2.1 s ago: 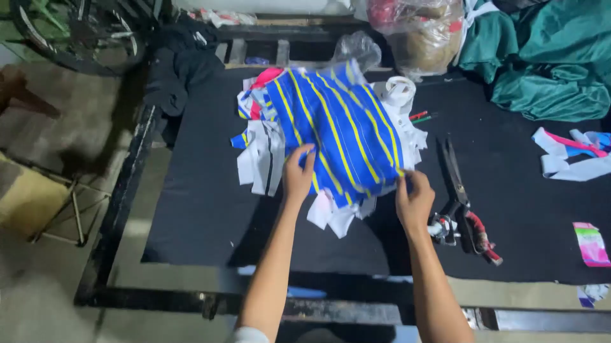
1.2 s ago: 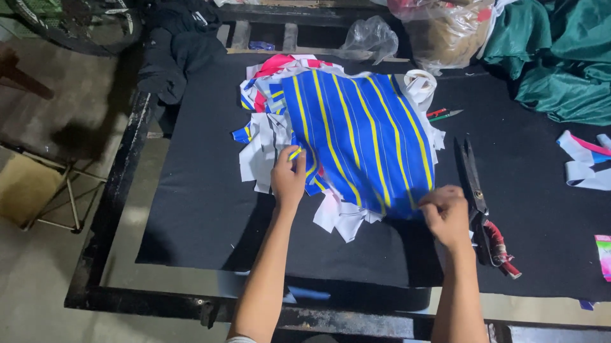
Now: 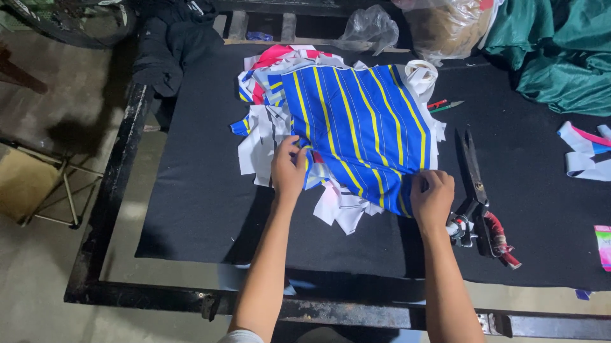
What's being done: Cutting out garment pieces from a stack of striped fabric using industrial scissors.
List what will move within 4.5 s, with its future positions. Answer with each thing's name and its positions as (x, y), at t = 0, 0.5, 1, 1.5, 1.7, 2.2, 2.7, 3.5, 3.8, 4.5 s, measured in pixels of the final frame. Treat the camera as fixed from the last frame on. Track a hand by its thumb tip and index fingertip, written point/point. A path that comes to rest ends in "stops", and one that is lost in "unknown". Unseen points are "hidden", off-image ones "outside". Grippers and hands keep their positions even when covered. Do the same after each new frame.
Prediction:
large scissors with wrapped handles: (481, 198) (481, 198) (481, 198) (481, 198) (481, 198) (479, 199) (474, 206) (443, 241) (386, 253) (342, 238)
left hand: (304, 149)/(299, 139) (301, 155)/(296, 152) (322, 173)/(310, 170) (305, 168)/(310, 169) (312, 158)/(307, 160) (315, 162)/(310, 153) (315, 162)/(308, 155) (306, 145)/(305, 145) (300, 144)/(302, 139) (300, 148)/(305, 142)
right hand: (417, 177)/(418, 176) (427, 173)/(436, 169) (456, 178)/(464, 174) (487, 184)/(487, 181) (477, 212)/(491, 212) (468, 232)/(493, 230) (465, 233)/(473, 241) (446, 264)/(434, 276) (398, 271)/(384, 281) (359, 267)/(344, 265)

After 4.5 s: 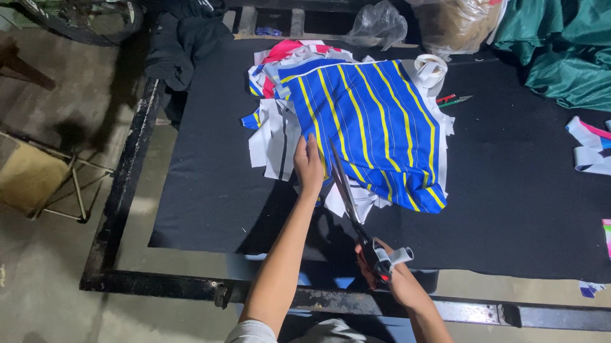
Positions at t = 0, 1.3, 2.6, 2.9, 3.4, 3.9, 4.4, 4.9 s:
large scissors with wrapped handles: (356, 224) (346, 202) (345, 204) (346, 205) (346, 206) (352, 214) (492, 206) (505, 204)
left hand: (312, 138)/(316, 133) (311, 140)/(313, 135) (307, 141)/(307, 135) (308, 141)/(306, 135) (307, 140)/(304, 135) (307, 143)/(306, 137) (308, 137)/(302, 130) (322, 159)/(309, 155)
right hand: (371, 254)/(355, 254) (351, 231)/(346, 236) (350, 233)/(350, 249) (348, 231)/(347, 244) (351, 235)/(348, 240) (368, 239)/(347, 235) (479, 234)/(487, 228) (477, 223)/(482, 229)

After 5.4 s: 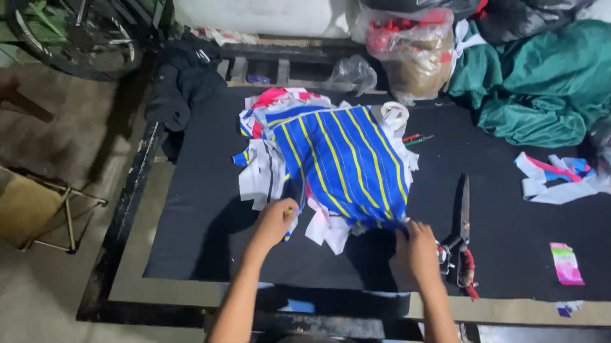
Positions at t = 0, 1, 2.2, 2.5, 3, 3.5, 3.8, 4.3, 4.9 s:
blue and yellow striped fabric piece: (342, 164) (364, 160) (360, 184) (361, 188) (362, 190) stops
large scissors with wrapped handles: (464, 234) (464, 234) (464, 234) (464, 234) (465, 231) (461, 231) (454, 223) (443, 230) (347, 276)
left hand: (297, 212)/(301, 206) (296, 188)/(305, 179) (312, 118)/(311, 127) (304, 145)/(296, 143) (312, 159)/(307, 171) (314, 163)/(293, 171) (309, 164)/(306, 162) (307, 161)/(307, 159) (313, 162)/(308, 155)
right hand: (398, 232)/(403, 229) (423, 224)/(424, 216) (391, 257)/(406, 241) (404, 233)/(416, 222) (444, 265)/(461, 262) (445, 255)/(456, 264) (456, 252)/(441, 234) (444, 248)/(431, 252) (358, 309)/(352, 327)

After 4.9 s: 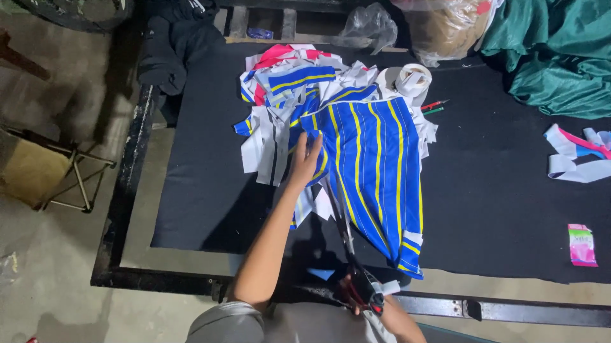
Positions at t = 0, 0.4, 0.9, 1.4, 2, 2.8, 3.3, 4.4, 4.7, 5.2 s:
large scissors with wrapped handles: (351, 255) (353, 255) (345, 251) (338, 228) (335, 229) (335, 230) (335, 231) (337, 220) (337, 214) (336, 212)
left hand: (319, 138)/(314, 128) (311, 154)/(309, 150) (310, 154)/(309, 149) (311, 153)/(307, 149) (311, 154)/(308, 151) stops
right hand: (360, 288)/(354, 305) (366, 290)/(359, 310) (352, 284)/(342, 283) (339, 261)/(335, 241) (336, 256)/(334, 266) (339, 258)/(332, 263) (339, 258)/(335, 266) (341, 249)/(331, 243) (343, 244)/(335, 232) (344, 242)/(339, 223)

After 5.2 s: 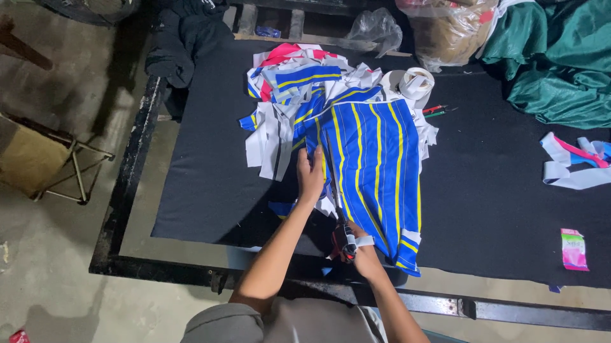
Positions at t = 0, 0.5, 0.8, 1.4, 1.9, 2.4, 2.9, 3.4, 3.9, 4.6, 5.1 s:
blue and yellow striped fabric piece: (369, 172) (370, 172) (369, 172) (368, 172) (369, 173) (369, 173) (367, 171) (369, 173) (368, 170) (419, 111) (366, 145)
large scissors with wrapped handles: (339, 207) (338, 205) (338, 204) (336, 203) (338, 204) (337, 206) (433, 241) (471, 210) (487, 201) stops
left hand: (319, 150)/(316, 149) (321, 148)/(321, 150) (320, 146)/(314, 147) (318, 141)/(310, 143) (317, 147)/(309, 145) (316, 148)/(313, 148) (310, 153)/(307, 148) (314, 163)/(304, 150) (310, 186)/(312, 179) (325, 104)/(324, 76) (322, 179)/(307, 146)
right hand: (346, 235)/(341, 217) (340, 231)/(330, 229) (343, 228)/(332, 227) (338, 228)/(329, 234) (341, 230)/(334, 236) (345, 232)/(337, 228) (436, 266)/(427, 261) (458, 234)/(466, 239) (410, 237)/(408, 233) (489, 152)/(488, 153) (412, 213)/(417, 208)

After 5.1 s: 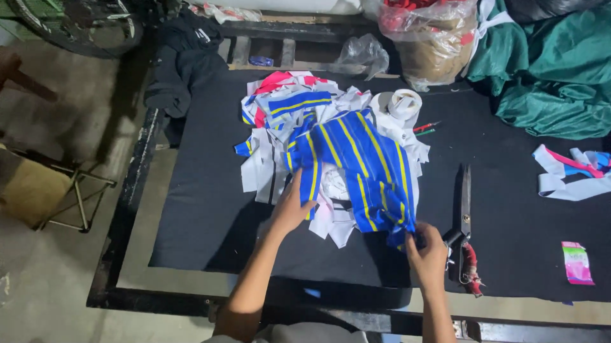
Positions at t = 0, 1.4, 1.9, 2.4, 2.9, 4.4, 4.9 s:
blue and yellow striped fabric piece: (358, 167) (351, 241) (354, 257) (360, 237) (370, 175) (366, 181) (368, 181)
large scissors with wrapped handles: (465, 229) (465, 229) (465, 229) (465, 229) (465, 229) (446, 243) (497, 247)
left hand: (316, 202)/(301, 170) (310, 242)/(303, 237) (300, 260)/(300, 254) (303, 228)/(310, 219) (315, 147)/(305, 145) (320, 145)/(322, 149) (320, 145)/(321, 146)
right hand: (408, 234)/(413, 227) (382, 256)/(377, 232) (394, 294)/(394, 265) (417, 227)/(412, 224) (434, 202)/(449, 176) (437, 236)/(443, 227) (454, 233)/(491, 216)

